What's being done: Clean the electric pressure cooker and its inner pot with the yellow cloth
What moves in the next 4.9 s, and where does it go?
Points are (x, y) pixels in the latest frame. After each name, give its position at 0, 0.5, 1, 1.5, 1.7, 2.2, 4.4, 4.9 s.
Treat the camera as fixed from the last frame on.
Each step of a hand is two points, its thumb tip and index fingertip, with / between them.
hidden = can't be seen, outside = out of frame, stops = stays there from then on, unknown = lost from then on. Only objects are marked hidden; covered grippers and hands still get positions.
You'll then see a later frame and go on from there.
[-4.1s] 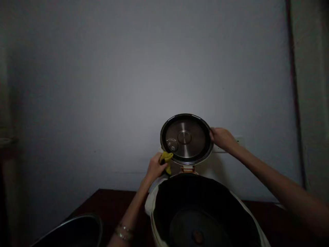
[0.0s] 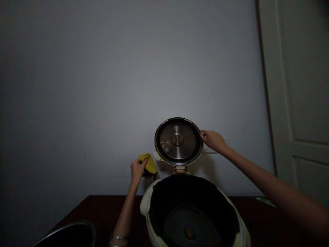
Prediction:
yellow cloth: (149, 165) (150, 152) (163, 139) (164, 125) (156, 129) (196, 128) hidden (171, 167)
left hand: (148, 158)/(146, 158) (146, 147)/(145, 146) (149, 154)/(148, 151) (155, 158)/(154, 154) (156, 159)/(155, 155) (158, 159)/(156, 155) stops
right hand: (200, 134)/(200, 134) (193, 130)/(190, 127) (163, 144)/(163, 141) (165, 136)/(158, 135) (158, 140)/(157, 140) (196, 138)/(188, 137) unknown

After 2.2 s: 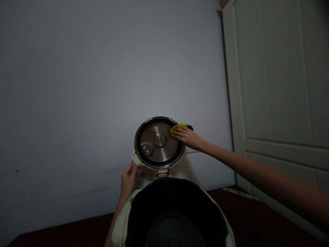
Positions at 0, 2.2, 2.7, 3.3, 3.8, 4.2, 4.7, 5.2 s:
yellow cloth: (179, 128) hidden (154, 172) (123, 203) (118, 224) (113, 221) (109, 240) outside
left hand: (137, 165)/(135, 160) (138, 165)/(135, 160) (138, 166)/(136, 160) (128, 178)/(128, 171) (124, 179)/(126, 174) (121, 179)/(122, 174) (117, 177)/(119, 171) (116, 182)/(121, 174)

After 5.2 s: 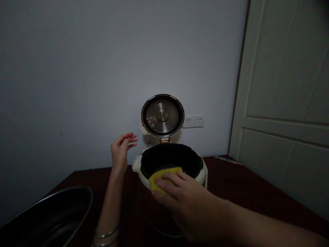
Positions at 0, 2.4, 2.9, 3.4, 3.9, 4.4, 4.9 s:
yellow cloth: (163, 178) (235, 199) stops
white hinged cooker lid: (162, 116) (163, 116) (162, 117) (162, 117) (162, 116) (165, 116) (169, 122)
left hand: (131, 138)/(133, 135) (146, 107)/(147, 111) (146, 106)/(146, 111) (147, 102)/(149, 105) (147, 103)/(148, 101) (144, 108)/(147, 103) (144, 126)/(149, 119)
right hand: (168, 216)/(150, 196) (177, 100)/(176, 105) (196, 122)/(191, 126) unknown

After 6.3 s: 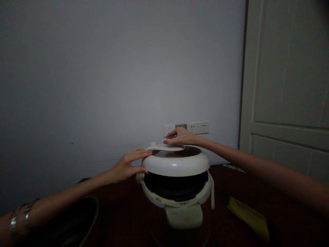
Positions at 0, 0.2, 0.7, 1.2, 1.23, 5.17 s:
white hinged cooker lid: (175, 159) (175, 164) (176, 170) (176, 174) (176, 174) (172, 162)
brown and white electric pressure cooker: (178, 201) (178, 201) (178, 201) (178, 201) (178, 201) (174, 191)
left hand: (147, 172)/(154, 155) (147, 178)/(153, 159) (146, 179)/(153, 165) (145, 183)/(153, 169) (145, 184)/(153, 170) (149, 155)/(145, 165)
right hand: (165, 142)/(166, 142) (164, 146)/(165, 142) (165, 150)/(166, 145) (164, 154)/(166, 146) (164, 154)/(166, 146) (197, 150)/(197, 157)

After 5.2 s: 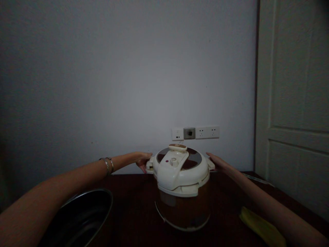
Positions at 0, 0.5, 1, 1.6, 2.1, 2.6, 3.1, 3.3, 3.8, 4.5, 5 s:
yellow cloth: (261, 227) (268, 236) (257, 234) (216, 204) (215, 214) (207, 214) (189, 233) (191, 239) (192, 237) (214, 208) (214, 213)
left hand: (159, 158)/(155, 167) (154, 148)/(150, 153) (153, 151)/(155, 149) (149, 161)/(151, 157) stops
right hand: (205, 154)/(205, 162) (237, 207)/(236, 205) (253, 230)/(244, 213) (214, 184)/(205, 177) (213, 196)/(214, 185) (208, 210)/(202, 198) (194, 229)/(181, 226) (199, 240)/(186, 238) (201, 241)/(187, 239) (213, 197)/(213, 185) (212, 199)/(207, 193)

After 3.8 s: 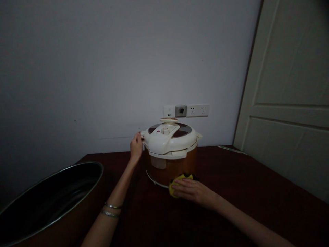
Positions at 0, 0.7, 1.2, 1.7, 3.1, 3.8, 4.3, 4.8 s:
yellow cloth: (179, 185) (198, 164) (197, 169) hidden (190, 181) (182, 154) (179, 155) (201, 152)
right hand: (185, 193)/(173, 193) (198, 162)/(198, 154) (197, 164)/(193, 161) unknown

